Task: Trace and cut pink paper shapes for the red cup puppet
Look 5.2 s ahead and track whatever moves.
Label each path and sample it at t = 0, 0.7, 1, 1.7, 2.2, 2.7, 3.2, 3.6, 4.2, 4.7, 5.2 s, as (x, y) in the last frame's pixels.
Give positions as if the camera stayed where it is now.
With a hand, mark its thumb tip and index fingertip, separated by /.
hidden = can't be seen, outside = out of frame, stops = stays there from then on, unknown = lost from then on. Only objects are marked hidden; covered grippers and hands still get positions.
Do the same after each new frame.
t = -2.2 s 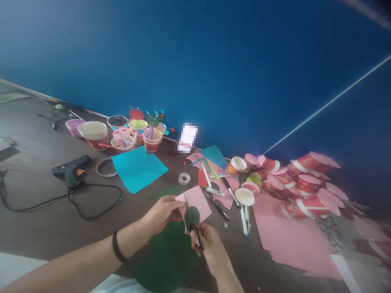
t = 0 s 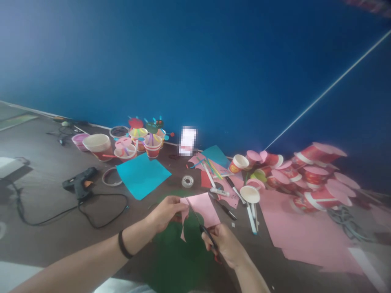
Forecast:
black-handled scissors: (202, 227) (204, 227) (203, 227) (204, 225) (201, 220) (202, 216) (202, 217) (202, 212) (201, 190) (198, 188) (196, 192)
pink paper sheet with curved cutout: (203, 208) (204, 207) (204, 207) (204, 205) (202, 199) (197, 199) (197, 203) (199, 211) (206, 225) stops
left hand: (190, 206)/(190, 211) (192, 207)/(187, 214) (191, 207)/(188, 213) (189, 206)/(185, 211) (186, 202)/(185, 204) (186, 199)/(183, 200) (192, 196)/(187, 199) (190, 202)/(186, 205) (192, 193)/(189, 198) (194, 195)/(190, 202) (192, 198)/(190, 204)
right hand: (202, 235)/(202, 240) (202, 233)/(202, 235) (203, 234)/(204, 237) (203, 232)/(206, 233) (200, 225)/(203, 228) (201, 219)/(203, 225) (204, 221)/(204, 228) (202, 215)/(204, 223) (194, 192)/(196, 191) (192, 191)/(197, 189) (188, 194)/(195, 192)

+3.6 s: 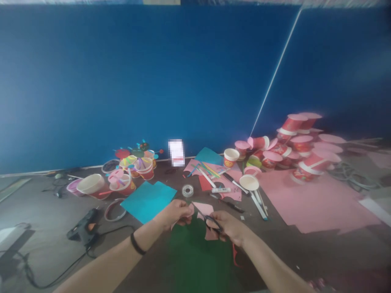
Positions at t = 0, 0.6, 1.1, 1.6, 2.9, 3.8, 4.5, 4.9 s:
black-handled scissors: (206, 217) (200, 196) (197, 195) (196, 200) (198, 203) stops
pink paper sheet with curved cutout: (206, 216) (216, 231) stops
small pink paper shape: (191, 209) (189, 203) (193, 203) (193, 207) (185, 196) (184, 198) stops
left hand: (193, 212)/(190, 215) (191, 203)/(191, 208) (194, 203)/(193, 211) (194, 207)/(194, 214) (186, 193)/(188, 197) stops
right hand: (206, 221)/(212, 228) (193, 201)/(196, 199) (191, 200)/(196, 196) (189, 205)/(195, 200) (196, 210)/(197, 209) (194, 210)/(201, 214) stops

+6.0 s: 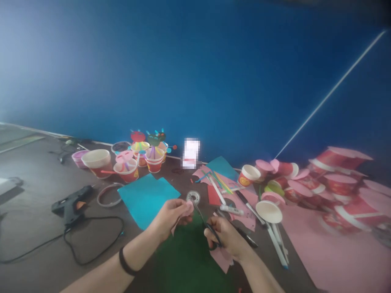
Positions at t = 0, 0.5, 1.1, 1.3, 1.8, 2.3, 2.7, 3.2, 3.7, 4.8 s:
black-handled scissors: (206, 225) (207, 226) (205, 225) (205, 225) (205, 225) (206, 226) (207, 228) (207, 229) (211, 215) (201, 229)
small pink paper shape: (188, 208) (190, 212) (190, 212) (190, 212) (190, 212) (190, 212) (189, 215) (189, 216) (196, 199) (186, 208)
left hand: (192, 202)/(189, 213) (194, 205)/(192, 216) (194, 206)/(193, 216) (194, 206)/(192, 215) (194, 206)/(192, 215) (195, 207)/(193, 216) (194, 209)/(190, 218) (195, 210)/(190, 219) (189, 204)/(191, 205) (189, 205)/(191, 212)
right hand: (203, 233)/(207, 232) (203, 232)/(207, 236) (202, 233)/(207, 236) (202, 232)/(207, 237) (202, 232)/(206, 236) (203, 234)/(208, 237) (205, 236)/(210, 238) (205, 238)/(212, 239) (207, 220)/(212, 227) (193, 233)/(202, 237)

